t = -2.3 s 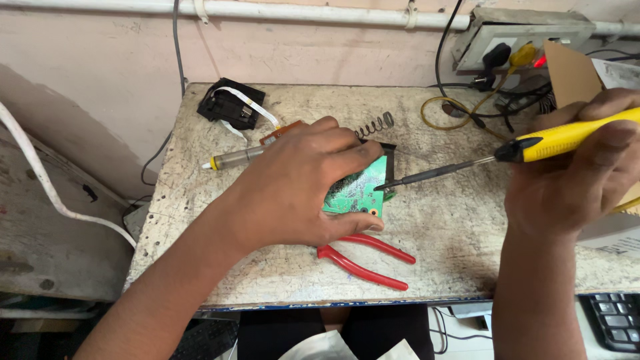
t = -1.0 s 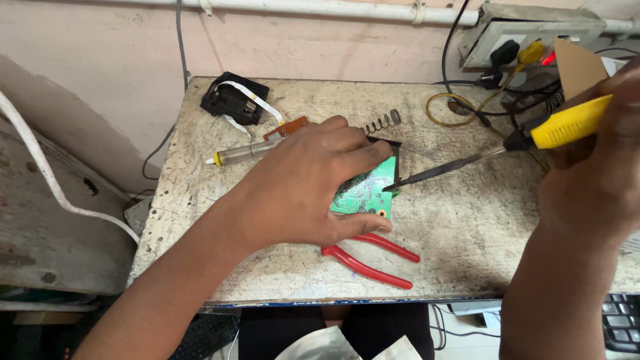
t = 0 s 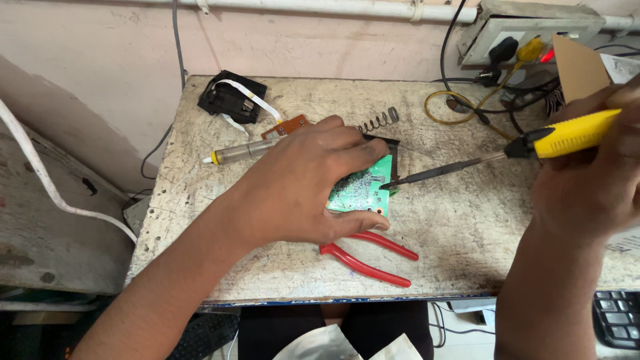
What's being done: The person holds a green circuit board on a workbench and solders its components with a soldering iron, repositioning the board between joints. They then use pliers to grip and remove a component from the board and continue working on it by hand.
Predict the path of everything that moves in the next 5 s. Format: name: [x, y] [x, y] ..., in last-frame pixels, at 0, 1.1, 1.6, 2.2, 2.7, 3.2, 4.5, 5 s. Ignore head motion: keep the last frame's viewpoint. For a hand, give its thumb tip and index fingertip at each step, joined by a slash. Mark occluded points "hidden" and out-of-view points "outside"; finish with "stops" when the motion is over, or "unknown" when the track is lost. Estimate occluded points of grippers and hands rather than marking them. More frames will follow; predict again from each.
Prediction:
green circuit board: [357, 184] [358, 185] [360, 185] [359, 185] [361, 186] [361, 186] [349, 171] [350, 172]
yellow soldering iron: [555, 140] [556, 138] [558, 143] [584, 115] [552, 132] [560, 147] [457, 291] [532, 192]
left hand: [379, 233]/[381, 150] [382, 235]/[382, 150] [383, 232]/[384, 148] [381, 232]/[381, 148] [382, 232]/[383, 150] [381, 230]/[382, 150] [376, 212]/[360, 130] [377, 212]/[359, 132]
right hand: [632, 119]/[585, 131] [626, 128]/[577, 139] [635, 132]/[579, 142] [625, 119]/[570, 132] [612, 132]/[558, 140] [623, 148]/[566, 154] [455, 272]/[472, 284] [502, 232]/[516, 228]

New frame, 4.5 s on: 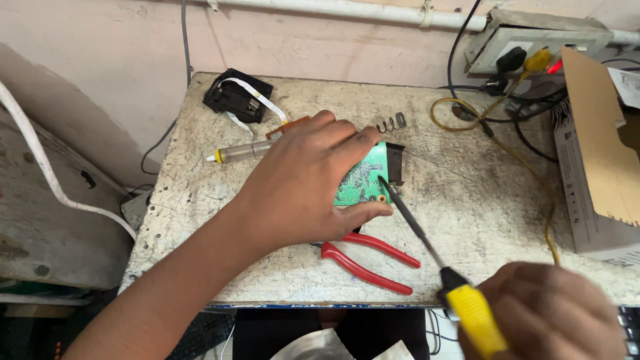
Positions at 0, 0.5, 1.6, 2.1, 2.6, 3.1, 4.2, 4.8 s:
green circuit board: [358, 176] [360, 177] [379, 182] [388, 197] [387, 201] [394, 217] [381, 197] [387, 205]
yellow soldering iron: [465, 303] [548, 206] [432, 206] [447, 212] [447, 211] [452, 225] [446, 190] [456, 179]
left hand: [384, 219]/[371, 135] [385, 219]/[370, 137] [412, 227]/[391, 131] [420, 251]/[412, 145] [417, 263]/[418, 158] [417, 282]/[430, 168] [400, 240]/[404, 151] [415, 256]/[414, 161]
right hand: [463, 284]/[481, 297] [516, 245]/[530, 242] [396, 207]/[419, 185] [414, 206]/[419, 198] [424, 193]/[430, 182] [418, 213]/[432, 208] [428, 185]/[428, 179] [395, 220]/[393, 204]

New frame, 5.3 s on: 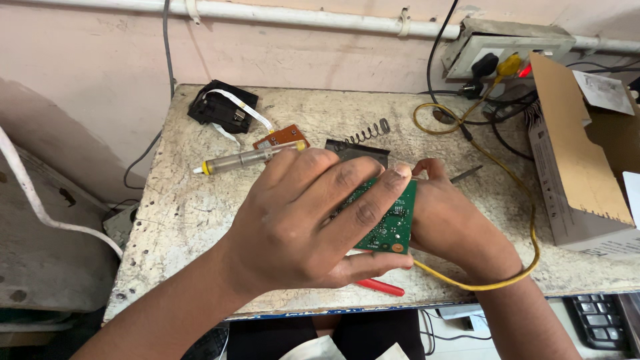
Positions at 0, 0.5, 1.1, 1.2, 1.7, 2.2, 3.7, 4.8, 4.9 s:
green circuit board: [380, 215] [378, 218] [374, 216] [360, 208] [331, 191] [341, 203] [385, 234] [353, 189] [329, 168]
yellow soldering iron: [443, 184] [445, 184] [456, 169] [452, 167] [475, 158] [471, 151] [432, 153] [513, 141] [513, 149]
black tweezers: hidden hidden [412, 201] [388, 209] stops
left hand: [411, 263]/[403, 170] [414, 269]/[400, 166] [407, 290]/[399, 163] [371, 272]/[393, 162] [270, 140]/[387, 160] [293, 156]/[394, 168] [371, 184]/[421, 233] [324, 149]/[397, 169] [289, 131]/[374, 142]
right hand: [387, 226]/[381, 207] [387, 222]/[381, 210] [421, 179]/[410, 163] [408, 198]/[413, 163] [435, 190]/[455, 155] [434, 185]/[463, 154] [426, 201]/[421, 194] [531, 149]/[548, 135] [568, 149]/[558, 136]

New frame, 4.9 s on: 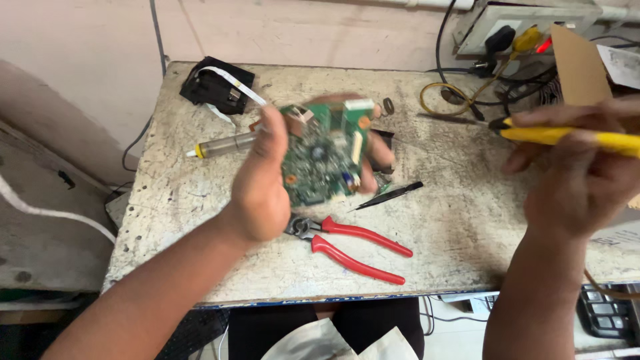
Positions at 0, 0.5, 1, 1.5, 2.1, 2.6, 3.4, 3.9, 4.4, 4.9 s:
green circuit board: [320, 153] [302, 155] [310, 173] [305, 171] [325, 168] [314, 190] [360, 253] [370, 252] [386, 245] [391, 245]
yellow soldering iron: [530, 132] [503, 54] [418, 86] [414, 99] stops
red-handled pliers: [338, 242] [338, 242] [338, 242] [338, 242] [329, 250] [462, 238] [476, 215] [470, 207] [465, 206] [464, 205]
left hand: [273, 111]/[372, 124] [240, 107]/[364, 112] [246, 121]/[372, 138] [239, 122]/[366, 134] [301, 156]/[374, 146] [255, 183]/[374, 170] [349, 318]/[416, 201] [356, 322]/[417, 202] [340, 305]/[405, 210] [352, 301]/[421, 202]
right hand: [593, 132]/[581, 118] [582, 5]/[563, 5] [461, 46]/[449, 37] [415, 124]/[441, 139] [332, 282]/[338, 232] [418, 250]/[441, 212] [479, 167]/[516, 187] [502, 168]/[520, 184] [493, 172]/[513, 180] [486, 178]/[512, 180]

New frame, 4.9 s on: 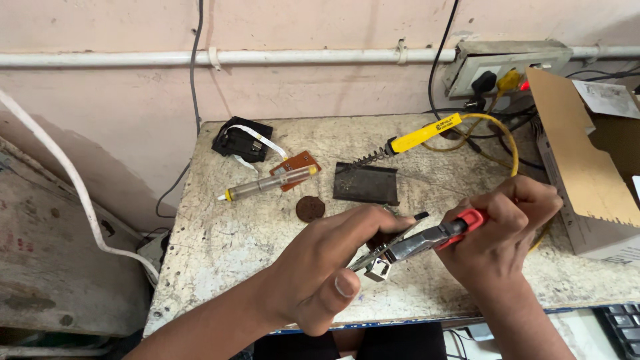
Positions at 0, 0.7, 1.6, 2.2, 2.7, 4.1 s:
green circuit board: [380, 250] [394, 244] [369, 221] [340, 231] [342, 237] [347, 234]
red-handled pliers: [455, 227] [464, 225] [483, 240] [391, 308] [403, 322] [396, 322]
left hand: [349, 276]/[407, 222] [366, 270]/[407, 228] [336, 252]/[385, 206] [318, 282]/[375, 197] [323, 290]/[380, 204] [329, 281]/[382, 210]
right hand: [472, 203]/[487, 202] [457, 198]/[483, 197] [448, 208]/[475, 206] [389, 339]/[372, 310] [413, 355]/[387, 330] [389, 357]/[374, 324]

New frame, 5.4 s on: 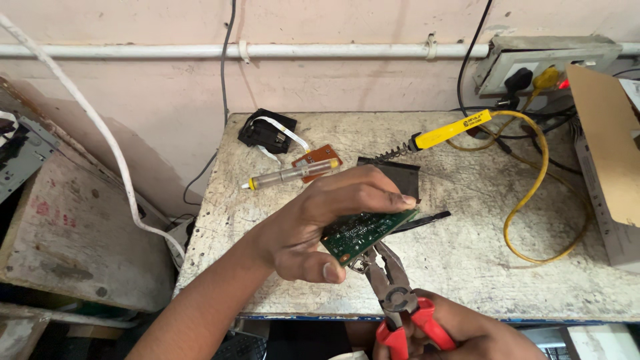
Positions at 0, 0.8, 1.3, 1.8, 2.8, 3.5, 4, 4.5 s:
red-handled pliers: [406, 320] [415, 320] [413, 319] [410, 317] [422, 313] [413, 310] stops
left hand: [338, 280]/[404, 210] [345, 278]/[408, 216] [346, 285]/[400, 219] [353, 276]/[406, 219] [381, 289]/[400, 214] [367, 290]/[399, 212] [373, 299]/[401, 208] [375, 304]/[400, 205]
right hand: outside/[386, 328] outside/[396, 319] outside/[402, 331] outside/[390, 311] outside/[411, 342] [436, 355]/[400, 315] [433, 354]/[401, 313] [426, 353]/[394, 320]

